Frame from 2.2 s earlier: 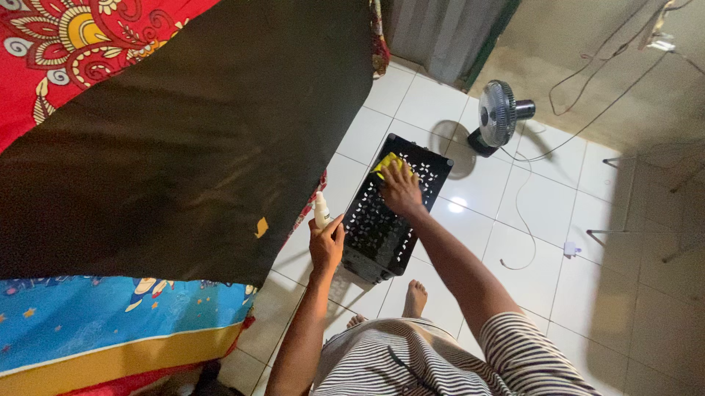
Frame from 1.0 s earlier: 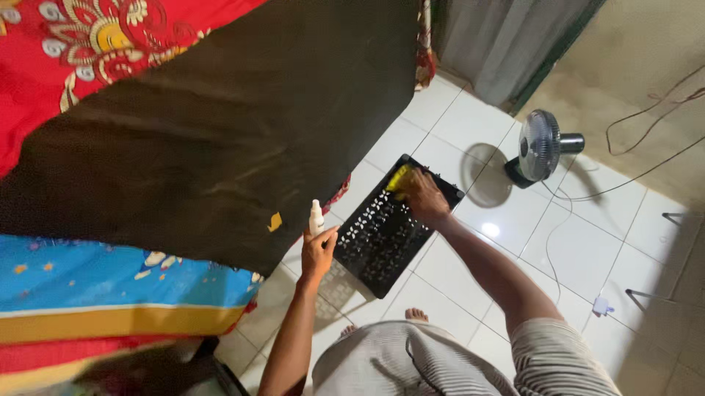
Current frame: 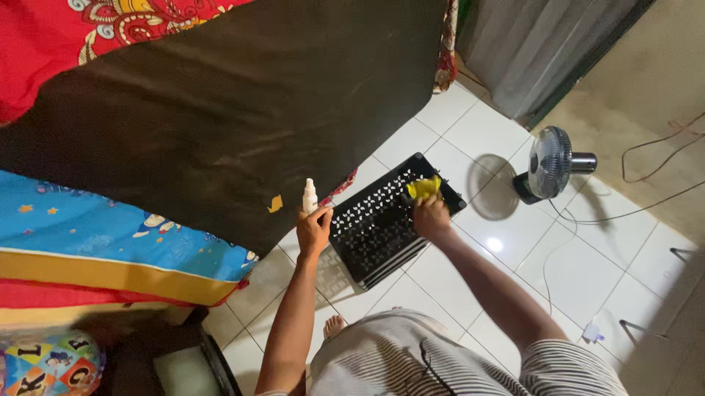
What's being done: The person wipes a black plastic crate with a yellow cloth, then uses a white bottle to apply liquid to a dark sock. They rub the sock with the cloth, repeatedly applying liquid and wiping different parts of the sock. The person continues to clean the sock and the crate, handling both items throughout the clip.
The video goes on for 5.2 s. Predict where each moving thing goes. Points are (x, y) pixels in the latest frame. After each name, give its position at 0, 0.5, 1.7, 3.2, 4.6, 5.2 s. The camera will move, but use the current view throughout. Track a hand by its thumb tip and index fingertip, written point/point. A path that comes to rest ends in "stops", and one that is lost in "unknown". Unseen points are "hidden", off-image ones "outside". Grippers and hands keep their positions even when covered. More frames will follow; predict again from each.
black plastic crate rack: (394, 220) (398, 223) (384, 223) (390, 204) (538, 215) (560, 246)
yellow and dark grey cloth: (424, 189) (341, 221) (381, 187) (393, 219) (488, 195) (523, 174)
small white spray bottle: (310, 197) (308, 207) (299, 200) (320, 261) (451, 179) (477, 177)
left hand: (332, 212)/(328, 207) (330, 212)/(325, 209) (319, 215)/(315, 213) (348, 255)/(337, 248) (468, 200)/(471, 188) (490, 204)/(490, 198)
right hand: (419, 211)/(420, 194) (339, 221)/(347, 210) (395, 200)/(386, 185) (405, 244)/(399, 225) (469, 222)/(481, 201) (497, 188)/(519, 170)

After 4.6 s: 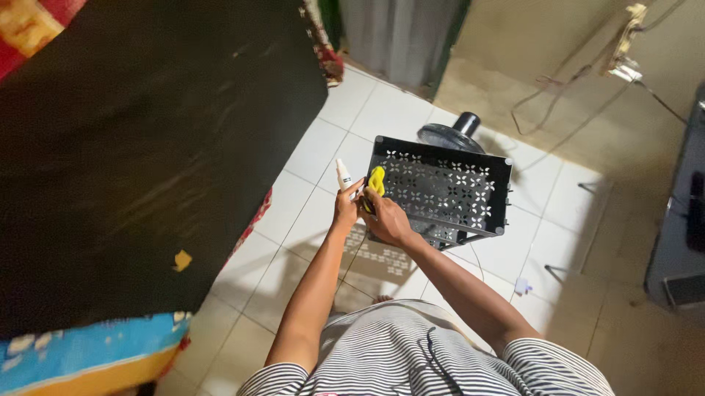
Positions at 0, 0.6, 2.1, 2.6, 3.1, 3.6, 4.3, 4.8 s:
black plastic crate rack: (438, 189) (454, 205) (437, 187) stops
yellow and dark grey cloth: (374, 185) (404, 158) (509, 200) (517, 256) (479, 237) (491, 235) (531, 209) (544, 214)
small white spray bottle: (345, 177) (367, 170) (361, 151) (438, 146) (483, 192) (487, 175) (521, 152) (561, 179)
left hand: (365, 192)/(365, 181) (382, 191)/(383, 186) (383, 166)/(374, 159) (457, 177)/(460, 162) (475, 227)/(476, 209) (491, 211)/(495, 200) (542, 192)/(536, 184) (557, 225)/(557, 203)
right hand: (365, 213)/(371, 191) (386, 175)/(399, 155) (497, 223)/(498, 208) (546, 221)/(538, 225) (498, 212)/(493, 216) (538, 209)/(519, 203) (577, 190)/(559, 184) (559, 182)/(541, 171)

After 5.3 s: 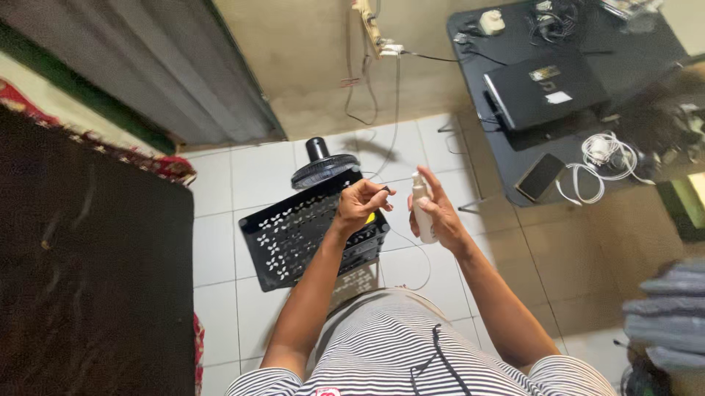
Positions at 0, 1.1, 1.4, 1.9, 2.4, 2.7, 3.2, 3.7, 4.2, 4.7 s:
small white spray bottle: (422, 208) (427, 205) (426, 202) (425, 198) (423, 193) (426, 187) (445, 183) (445, 176) (448, 168) (458, 144)
small black plastic piece: (386, 190) (403, 193) (405, 196) (406, 183) (406, 184) (407, 180) (423, 175) (424, 172) (425, 163) (433, 142)
left hand: (382, 193)/(382, 194) (394, 184)/(406, 181) (400, 183)/(406, 175) (410, 187)/(411, 173) (406, 180)/(406, 176) (403, 176)/(410, 170) (421, 175)/(426, 167) (422, 175)/(423, 168) (424, 167)/(427, 164) (433, 145)/(435, 144)
right hand: (421, 203)/(420, 165) (415, 209)/(422, 181) (414, 207)/(421, 180) (416, 200)/(423, 177) (413, 197)/(420, 174) (418, 192)/(425, 169) (437, 188)/(444, 165) (438, 181)/(442, 158) (439, 174)/(445, 152) (452, 152)/(454, 128)

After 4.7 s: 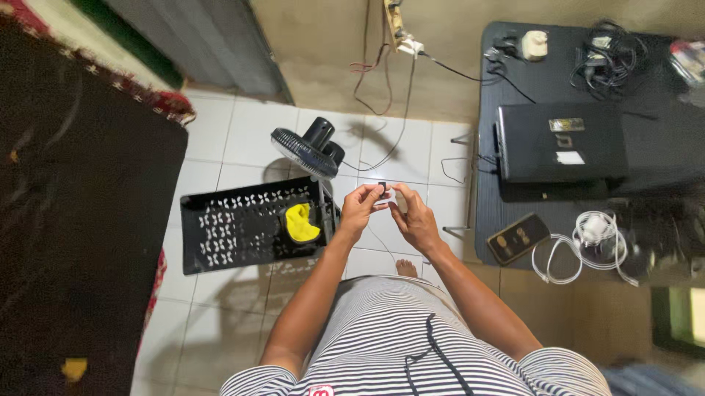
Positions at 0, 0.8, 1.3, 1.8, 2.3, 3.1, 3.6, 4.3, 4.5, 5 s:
small white spray bottle: (398, 201) (398, 172) (403, 166) (394, 167) (380, 176) (390, 177) (406, 166) (464, 157) (510, 152) (540, 159)
small black plastic piece: (381, 186) (369, 193) (357, 200) (347, 206) (348, 209) (348, 212) (357, 208) (377, 204) (392, 189) (408, 176)
left hand: (378, 189)/(384, 188) (368, 198)/(362, 189) (362, 205)/(354, 198) (349, 207)/(344, 204) (350, 211)/(343, 207) (349, 213)/(342, 209) (355, 213)/(351, 208) (377, 201)/(371, 199) (396, 191)/(390, 187) (412, 175)/(408, 171)
right hand: (390, 206)/(398, 184) (379, 195)/(377, 173) (380, 206)/(375, 189) (376, 201)/(365, 185) (373, 210)/(361, 193) (377, 208)/(370, 195) (380, 203)/(371, 180) (434, 180)/(436, 160) (477, 170)/(484, 163) (507, 171)/(530, 150)

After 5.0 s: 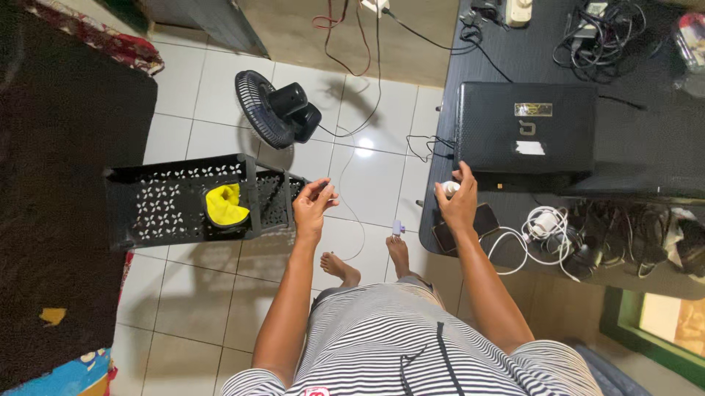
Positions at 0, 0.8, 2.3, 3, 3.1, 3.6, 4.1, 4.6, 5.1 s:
yellow and dark grey cloth: (226, 207) (220, 231) (232, 224) (249, 248) (252, 252) (280, 241) (263, 227) (255, 226) (232, 234)
small white spray bottle: (449, 190) (365, 279) stops
small black plastic piece: (327, 188) (219, 267) hidden hidden hidden (247, 244) hidden hidden hidden
left hand: (331, 188)/(329, 181) (225, 270)/(217, 262) (235, 248)/(235, 239) (237, 258)/(231, 251) (239, 261)/(231, 253) (246, 252)/(242, 243) (257, 246)/(259, 238) (243, 243)/(245, 235) (195, 256)/(180, 241)
right hand: (437, 185)/(462, 165) (214, 229)/(187, 225) (252, 245)/(225, 239) (253, 235)/(245, 241) (254, 240)/(248, 242) (274, 227)/(270, 225) (259, 260)/(244, 248) (252, 234)/(240, 227) (225, 237)/(221, 230)

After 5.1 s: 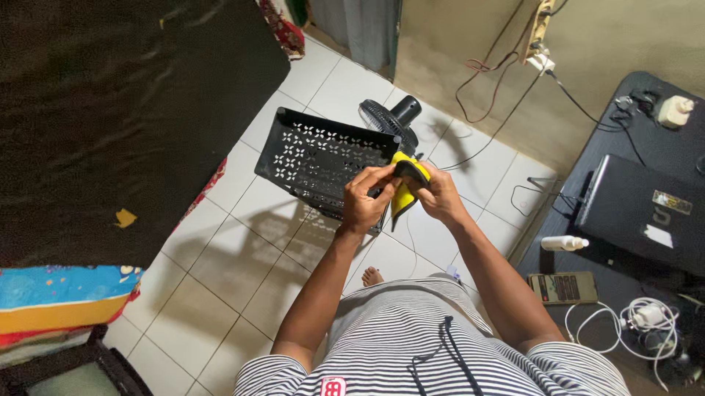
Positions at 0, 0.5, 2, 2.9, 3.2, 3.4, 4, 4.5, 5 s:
yellow and dark grey cloth: (408, 181) (407, 181) (384, 188) (485, 209) (540, 244) (552, 272) (601, 329) (597, 319) (557, 276)
small black plastic piece: hidden hidden hidden hidden hidden hidden (560, 260) (577, 271) hidden
black smartphone: (562, 288) (562, 288) (562, 288) (562, 288) (562, 288) (562, 288) (562, 288) (637, 287) (676, 280)
left hand: (397, 181)/(394, 162) (404, 176)/(404, 161) (388, 181)/(386, 168) (484, 186)/(483, 181) (547, 226)/(551, 224) (569, 255)/(571, 253) (562, 261)/(561, 260) (585, 275)/(583, 270) (542, 251)/(536, 255)
right hand: (407, 181)/(405, 174) (416, 183)/(410, 173) (393, 174)/(382, 174) (488, 192)/(494, 193) (546, 246)/(559, 240) (571, 269)/(579, 259) (574, 293)/(581, 274) (617, 296)/(625, 294) (568, 264)/(562, 266)

